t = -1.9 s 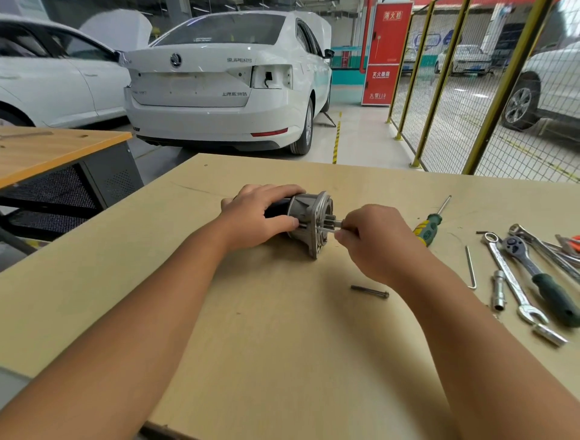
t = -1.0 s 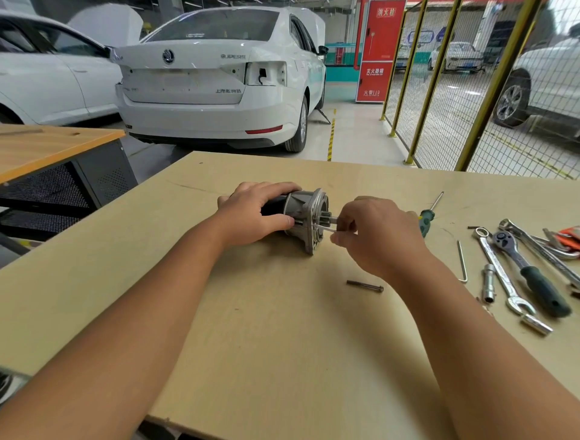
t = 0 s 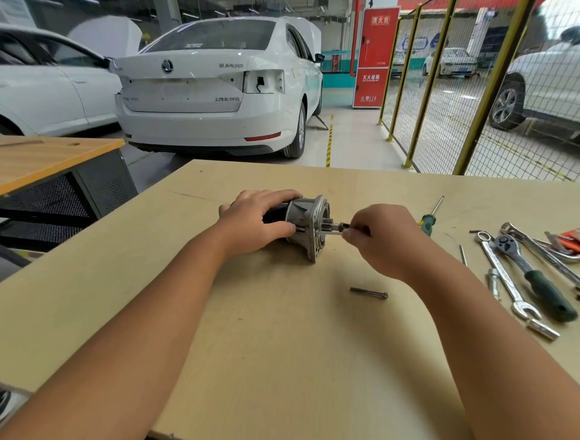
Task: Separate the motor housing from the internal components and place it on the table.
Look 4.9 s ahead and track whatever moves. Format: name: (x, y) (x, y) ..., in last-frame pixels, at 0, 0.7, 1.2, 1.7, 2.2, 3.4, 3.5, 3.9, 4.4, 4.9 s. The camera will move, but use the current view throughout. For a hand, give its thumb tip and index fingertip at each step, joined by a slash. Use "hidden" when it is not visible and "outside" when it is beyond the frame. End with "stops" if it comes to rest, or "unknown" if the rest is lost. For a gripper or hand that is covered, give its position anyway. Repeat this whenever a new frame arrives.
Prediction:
right hand: (345, 227)/(354, 241) (342, 231)/(347, 238) (344, 224)/(352, 241) (337, 235)/(344, 230) (341, 228)/(345, 232) (347, 221)/(352, 237) (347, 225)/(354, 239) (339, 230)/(347, 236) (338, 237)/(345, 236) (339, 233)/(342, 233)

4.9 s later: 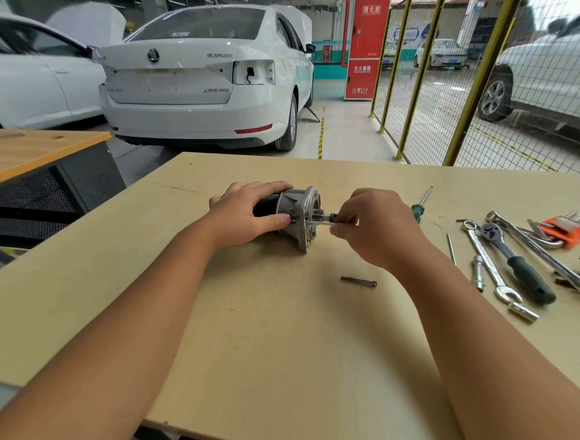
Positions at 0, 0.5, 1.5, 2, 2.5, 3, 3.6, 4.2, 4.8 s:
right hand: (329, 223)/(333, 224) (332, 217)/(341, 229) (326, 229)/(333, 227) (325, 224)/(333, 232) (326, 217)/(337, 232) (323, 231)/(334, 230) (324, 233)/(335, 234) stops

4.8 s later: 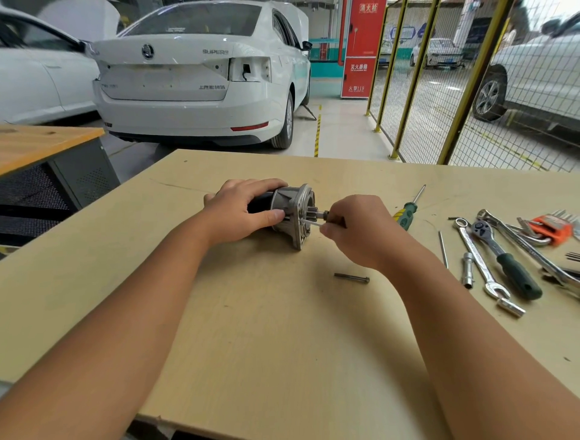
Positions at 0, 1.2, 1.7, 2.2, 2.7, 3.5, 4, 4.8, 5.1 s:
right hand: (321, 223)/(331, 235) (316, 219)/(327, 228) (318, 228)/(326, 228) (319, 226)/(324, 229) (321, 214)/(323, 226) (323, 223)/(331, 230) (325, 215)/(335, 231) (321, 224)/(329, 232) (319, 226)/(328, 224)

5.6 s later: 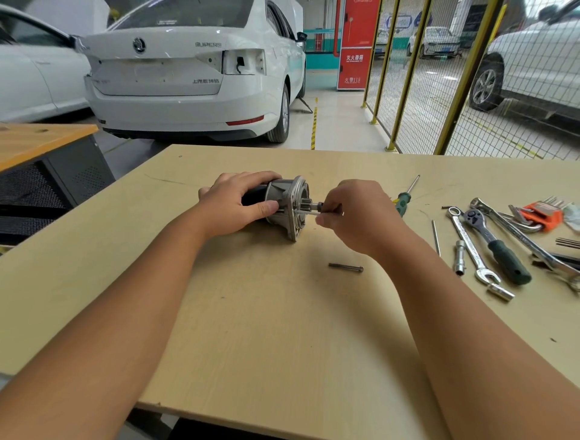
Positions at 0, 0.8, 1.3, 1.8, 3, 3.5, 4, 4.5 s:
right hand: (316, 215)/(320, 215) (320, 222)/(327, 222) (325, 207)/(330, 217) (325, 204)/(329, 215) (323, 204)/(329, 216) (319, 212)/(324, 213) stops

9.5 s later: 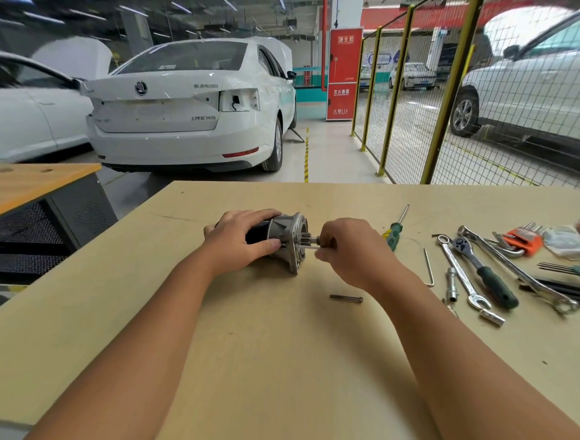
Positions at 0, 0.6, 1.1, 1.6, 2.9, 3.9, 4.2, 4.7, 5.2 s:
small silver hex key: (309, 248) (311, 249) (310, 250) (306, 247) (307, 244) (304, 237) (301, 239) (314, 238) (345, 254)
long steel bolt: hidden hidden hidden hidden hidden hidden hidden (303, 246) (329, 268)
left hand: (279, 237)/(280, 208) (281, 241)/(281, 209) (279, 238)/(280, 208) (277, 234)/(280, 209) (279, 239)/(282, 211) (279, 236)/(281, 209) (283, 247)/(281, 209) (284, 252)/(282, 210) (287, 265)/(285, 207)
right hand: (314, 249)/(322, 249) (312, 253)/(319, 252) (311, 251)/(317, 252) (313, 245)/(319, 251) (315, 242)/(318, 250) (300, 239)/(308, 249) (297, 241)/(304, 248) (313, 240)/(320, 246) (337, 258)/(346, 259)

